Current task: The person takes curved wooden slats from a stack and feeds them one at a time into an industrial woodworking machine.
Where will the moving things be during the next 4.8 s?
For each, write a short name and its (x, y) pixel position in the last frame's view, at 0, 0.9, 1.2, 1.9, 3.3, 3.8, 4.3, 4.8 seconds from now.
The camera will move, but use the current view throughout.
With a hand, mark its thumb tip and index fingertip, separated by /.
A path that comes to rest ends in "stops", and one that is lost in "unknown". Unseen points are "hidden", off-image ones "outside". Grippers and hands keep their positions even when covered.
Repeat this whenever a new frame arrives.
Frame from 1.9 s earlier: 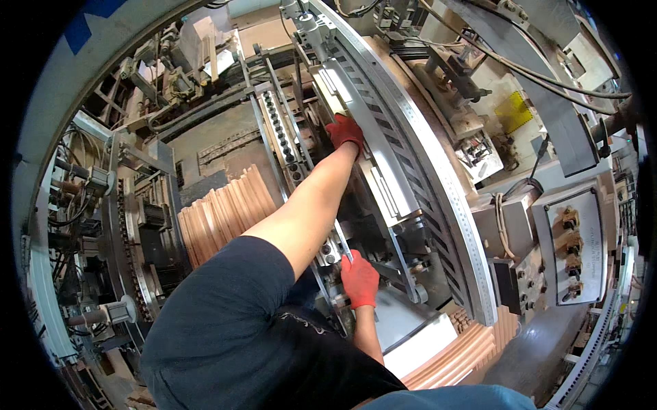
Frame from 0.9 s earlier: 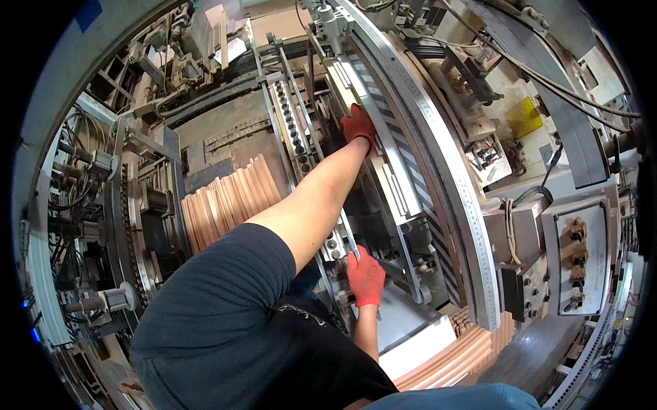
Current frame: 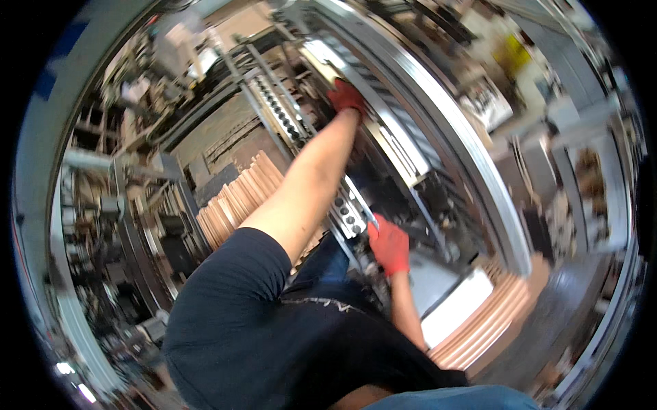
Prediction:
long silver metal jig: (368, 111) (365, 104) (336, 118) (315, 122) (308, 143) stops
curved wooden slat: hidden hidden hidden (335, 122) (305, 174) (256, 206) (251, 229) hidden
left hand: (331, 77)/(331, 88) (336, 193)/(331, 174) (332, 180)/(317, 159) (337, 177)/(312, 150) (352, 223)/(335, 184) (276, 224)/(275, 219) (265, 234)/(264, 239) (259, 244)/(240, 248)
right hand: (369, 226)/(373, 219) (417, 152)/(412, 152) (360, 179)/(354, 177) (358, 173)/(367, 167) (350, 272)/(359, 248) (355, 264)/(356, 243) (365, 259)/(361, 236) (370, 261)/(371, 245)

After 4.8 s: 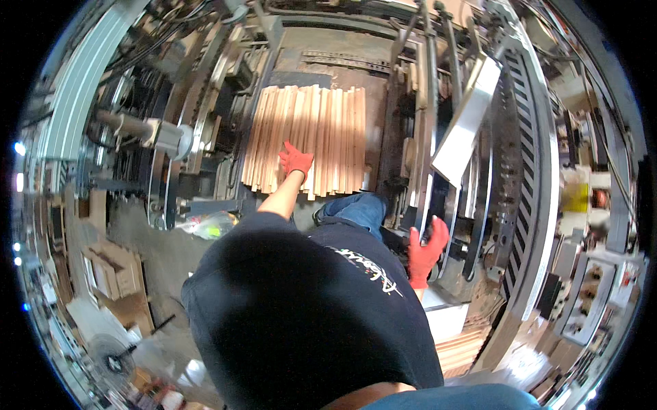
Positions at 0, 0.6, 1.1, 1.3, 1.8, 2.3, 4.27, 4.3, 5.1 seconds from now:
left hand: (310, 153)/(287, 144) (523, 262)/(613, 156) (524, 282)/(586, 221) (531, 300)/(591, 237) (534, 288)/(565, 248) (560, 289)/(571, 264) (500, 400)/(511, 396) (499, 402)/(510, 398) outside/(511, 407)
right hand: (423, 233)/(435, 220) (486, 222)/(499, 218) (476, 250)/(482, 243) (461, 230)/(463, 224) (411, 211)/(423, 200) (402, 218)/(413, 207) (399, 224)/(412, 213) (401, 226)/(413, 215) (406, 228)/(416, 218)

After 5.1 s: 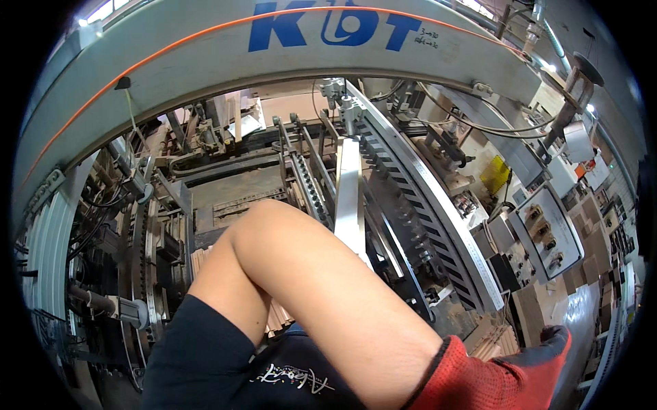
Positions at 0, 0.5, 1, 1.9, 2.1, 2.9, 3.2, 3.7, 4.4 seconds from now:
left hand: (485, 406)/(500, 391) outside/(499, 398) (414, 407)/(415, 408) (412, 398)/(402, 399) (403, 375)/(423, 371) outside outside outside (289, 376)/(296, 346)

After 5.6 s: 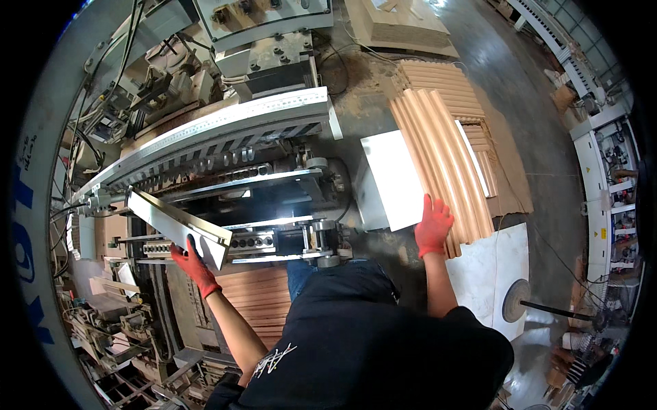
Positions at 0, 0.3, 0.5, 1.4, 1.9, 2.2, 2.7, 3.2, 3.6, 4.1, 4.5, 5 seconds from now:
long silver metal jig: (180, 228) (180, 226) (181, 225) (135, 253) (135, 253) (135, 253) (167, 232) (171, 224) (171, 224) (171, 226) (172, 217) (164, 214)
curved wooden slat: (419, 166) (415, 168) (416, 160) (169, 267) (174, 276) (174, 280) (187, 228) (175, 208) (170, 212) (167, 214) hidden hidden
left hand: (187, 238)/(173, 241) (192, 237)/(173, 243) (186, 244)/(162, 248) (170, 265)/(193, 251) (170, 270)/(191, 254) (168, 272)/(182, 254) (191, 232)/(174, 241) (204, 221)/(179, 229) (202, 221)/(179, 230) (202, 219)/(178, 227) (188, 218)/(182, 223) (204, 195)/(192, 187)
right hand: (426, 214)/(428, 197) (425, 221)/(427, 208) (408, 225)/(408, 214) (323, 250)/(310, 236) (318, 246)/(306, 237) (318, 242)/(310, 236) (279, 239)/(269, 224) (240, 218)/(230, 206) (220, 222)/(217, 214) (211, 217)/(214, 216) (221, 224)/(223, 212) (226, 174)/(232, 159)

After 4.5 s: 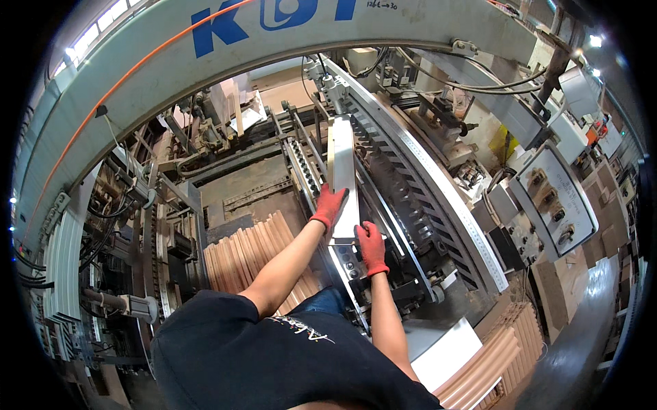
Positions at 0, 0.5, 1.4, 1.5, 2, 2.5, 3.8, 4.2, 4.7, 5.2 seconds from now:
long silver metal jig: (343, 176) (337, 163) (376, 170) (377, 173) (381, 181) (371, 173) (372, 171) (380, 181) (372, 174) (376, 179)
left hand: (343, 190)/(334, 183) (361, 194)/(364, 179) (380, 163)/(360, 155) (381, 164)/(361, 155) (355, 160)/(346, 162) (358, 163)/(353, 168) (359, 158)/(351, 166) (338, 150)/(358, 150) (337, 152)/(345, 160) (355, 164)/(352, 172)
right hand: (353, 227)/(361, 223) (397, 216)/(409, 215) (396, 225)/(408, 222) (398, 227)/(409, 223) (404, 233)/(408, 231) (406, 235)/(411, 229) (396, 237)/(410, 228) (405, 256)/(414, 248) (401, 242)/(412, 235) (399, 237)/(405, 238)

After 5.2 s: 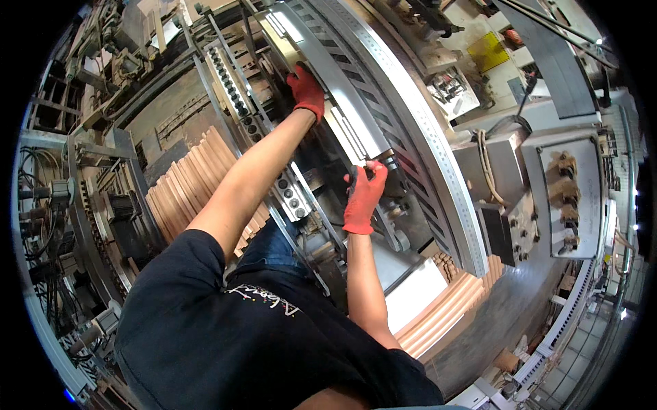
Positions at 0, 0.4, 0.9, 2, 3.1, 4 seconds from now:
left hand: (299, 62)/(296, 70) (295, 58)/(294, 66) (299, 60)/(294, 68) (305, 64)/(302, 72) (312, 59)/(302, 64) (330, 104)/(337, 113)
right hand: (360, 165)/(367, 166) (364, 162)/(376, 159) (364, 166)/(373, 161) (331, 224)/(340, 210) (322, 217)/(326, 208) (330, 222)/(338, 216)

